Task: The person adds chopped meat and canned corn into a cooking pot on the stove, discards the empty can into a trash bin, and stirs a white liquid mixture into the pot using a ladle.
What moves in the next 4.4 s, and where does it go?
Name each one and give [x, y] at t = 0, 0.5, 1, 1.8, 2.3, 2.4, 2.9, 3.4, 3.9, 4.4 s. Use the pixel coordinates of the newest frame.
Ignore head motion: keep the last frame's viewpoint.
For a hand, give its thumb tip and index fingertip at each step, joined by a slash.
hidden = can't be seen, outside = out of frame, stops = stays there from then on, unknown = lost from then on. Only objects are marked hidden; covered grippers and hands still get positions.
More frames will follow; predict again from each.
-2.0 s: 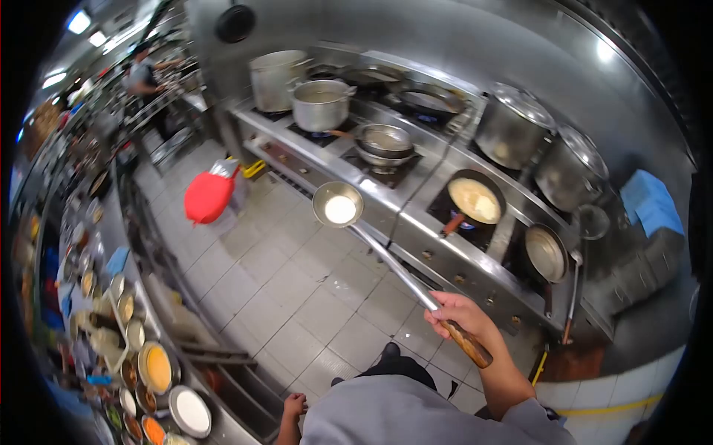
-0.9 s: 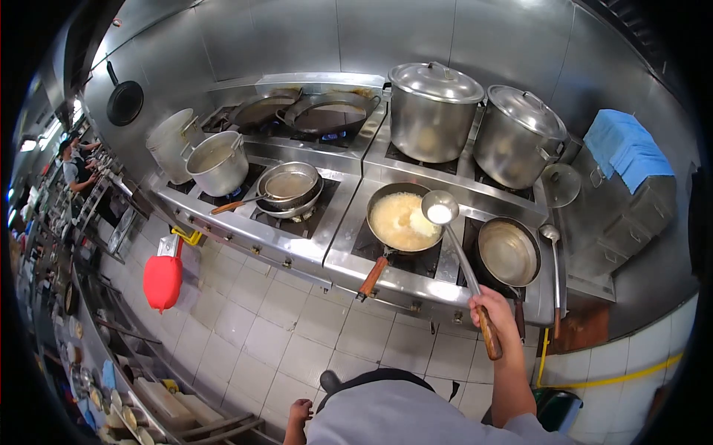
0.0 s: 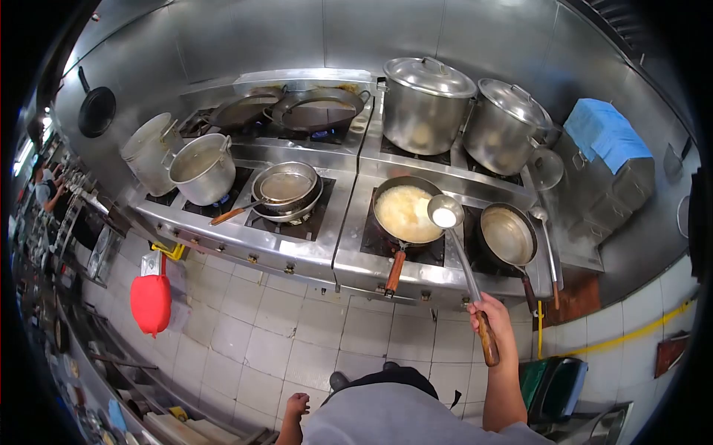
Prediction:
long metal ladle with wooden handle: [465, 264] [470, 254] [487, 241] [479, 255] [471, 249] [471, 248] [476, 248] [478, 246] [439, 247] [432, 239]
left hand: [308, 393]/[307, 391] [303, 385]/[302, 384] [330, 381]/[328, 381] [316, 366]/[315, 365] [313, 372]/[311, 371] [313, 370]/[311, 370] [314, 369]/[312, 368] [314, 368]/[313, 368] [313, 372]/[312, 372] [310, 375]/[310, 376]
right hand: [478, 300]/[474, 298] [483, 289]/[479, 286] [497, 275]/[493, 272] [489, 289]/[484, 284] [482, 283]/[478, 279] [482, 282]/[478, 278] [486, 282]/[482, 278] [487, 279]/[483, 275] [462, 271]/[459, 272] [441, 268]/[439, 269]

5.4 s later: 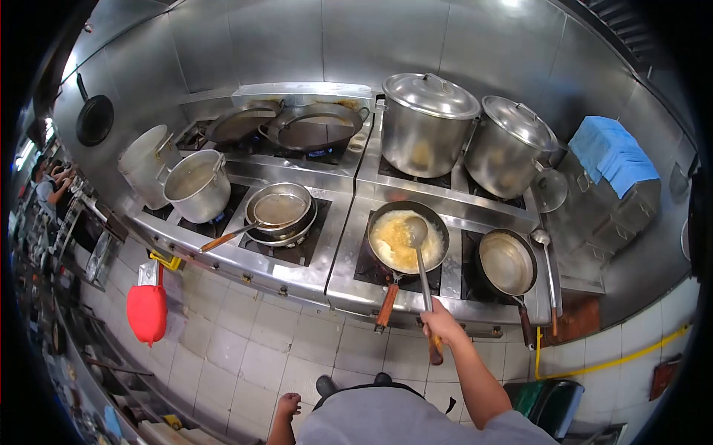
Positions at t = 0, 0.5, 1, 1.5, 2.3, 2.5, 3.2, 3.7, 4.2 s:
long metal ladle with wooden handle: [423, 278] [420, 275] [422, 282] [419, 275] [443, 267] [438, 278] [461, 263] [447, 266] [433, 292]
left hand: [300, 394]/[299, 393] [300, 394]/[298, 394] [300, 393]/[299, 393] [301, 394]/[300, 393] [299, 395]/[297, 394] [298, 395]/[297, 394] [301, 396]/[300, 396] [281, 416]/[281, 415] outside
right hand: [424, 311]/[425, 303] [430, 307]/[427, 299] [423, 315]/[423, 305] [430, 304]/[425, 298] [448, 305]/[454, 283] [442, 310]/[441, 298] [462, 309]/[461, 284] [455, 301]/[457, 278] [445, 303]/[447, 305]

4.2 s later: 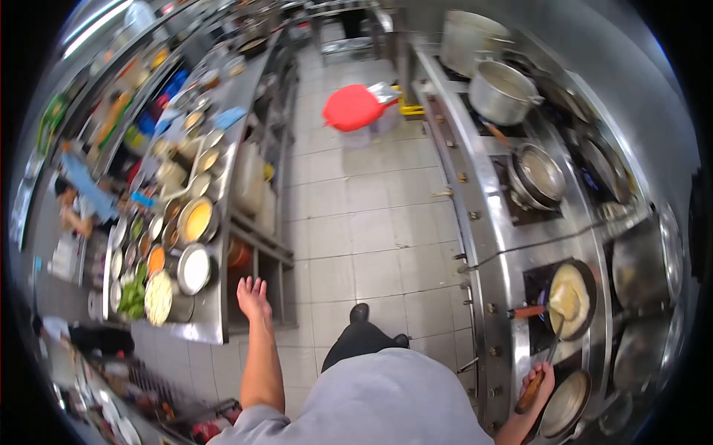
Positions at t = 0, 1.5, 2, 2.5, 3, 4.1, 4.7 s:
long metal ladle with wooden handle: [554, 345] [561, 355] [591, 367] [565, 352] [568, 333] [565, 341] [564, 343]
metal bowl of white liquid: [195, 268] [278, 254] [450, 249] [557, 246] [592, 255] [605, 270] [607, 267]
left hand: [241, 279]/[242, 275] [263, 271]/[267, 266] [415, 252]/[413, 248] [531, 234]/[528, 229] [574, 242]/[571, 237] [592, 258]/[589, 253] [594, 256]/[590, 252]
right hand: [547, 360]/[545, 363] [540, 380]/[543, 371] [555, 395]/[577, 383] [551, 377]/[550, 372] [550, 357]/[550, 347] [539, 363]/[544, 353] [546, 367]/[547, 358]

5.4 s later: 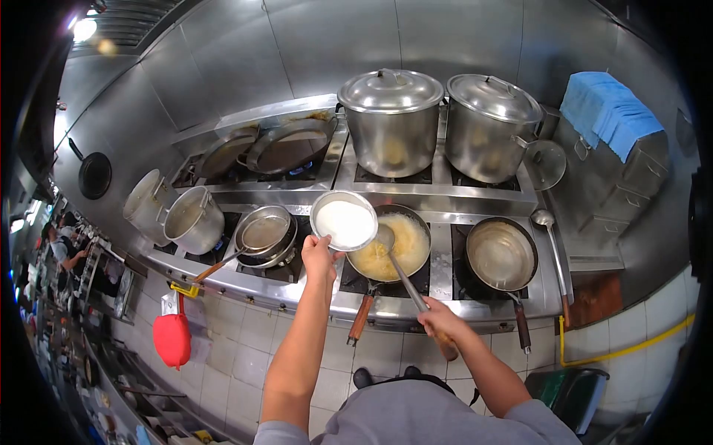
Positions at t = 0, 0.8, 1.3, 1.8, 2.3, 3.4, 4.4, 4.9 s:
long metal ladle with wooden handle: [408, 283] [413, 291] [409, 286] [413, 284] [423, 264] [431, 263] [413, 292] [404, 272]
metal bowl of white liquid: [344, 221] [344, 225] [323, 247] [287, 292] [266, 324] [272, 328] [271, 332] [273, 338]
left hand: [329, 233]/[321, 239] [330, 239]/[324, 242] [309, 265]/[303, 270] [278, 312]/[273, 315] [259, 345]/[255, 349] [263, 347]/[260, 353] [264, 352]/[260, 356] [264, 359]/[261, 363]
right hand: [419, 316]/[420, 307] [416, 325]/[415, 318] [426, 316]/[419, 309] [422, 320]/[421, 309] [437, 300]/[436, 274] [439, 311]/[438, 282] [441, 315]/[431, 310] [415, 307]/[416, 288]

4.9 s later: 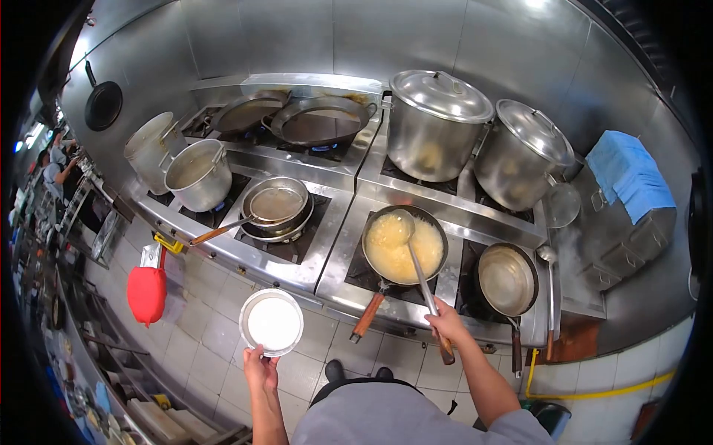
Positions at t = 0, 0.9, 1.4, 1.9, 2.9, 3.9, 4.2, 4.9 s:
long metal ladle with wooden handle: [422, 278] [433, 302] [463, 276] [428, 279] [471, 270] [430, 296] [427, 313] [421, 303]
metal bowl of white liquid: [272, 323] [276, 324] [278, 322] [271, 328] [284, 318] [258, 387] [234, 428] outside
left hand: [259, 343]/[254, 348] [264, 345]/[259, 349] [265, 343]/[261, 347] [258, 349]/[255, 352] [271, 339]/[266, 343] [255, 410]/[253, 413] outside outside
right hand: [427, 315]/[429, 296] [449, 338]/[440, 325] [465, 321]/[466, 294] [434, 314]/[437, 293] [474, 315]/[476, 288] [444, 325]/[443, 322] [434, 320]/[436, 324] [432, 311]/[429, 311]

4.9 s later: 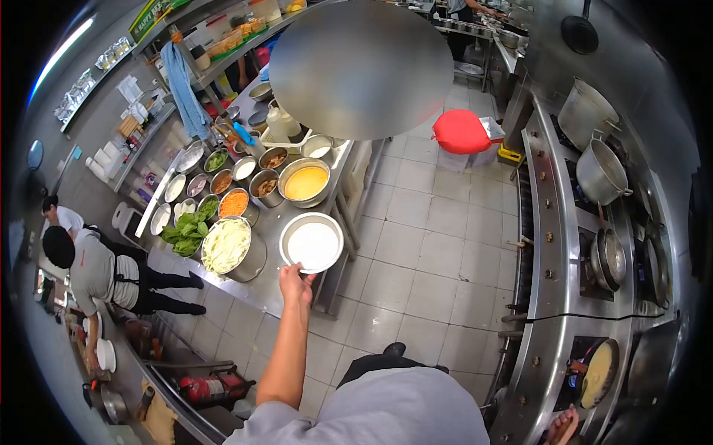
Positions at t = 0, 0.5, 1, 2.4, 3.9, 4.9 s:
long metal ladle with wooden handle: [579, 401] [578, 397] [586, 399] [589, 397] [594, 397] [596, 414]
metal bowl of white liquid: [311, 243] [282, 230] hidden hidden hidden hidden
left hand: [299, 261]/[295, 263] [274, 245]/[277, 243] [421, 287]/[422, 294] [451, 309]/[446, 306] stops
right hand: [572, 412]/[567, 410] [563, 406]/[561, 408] [575, 407]/[575, 404] [577, 408]/[576, 402] [577, 410]/[579, 406] [576, 430]/[581, 421]

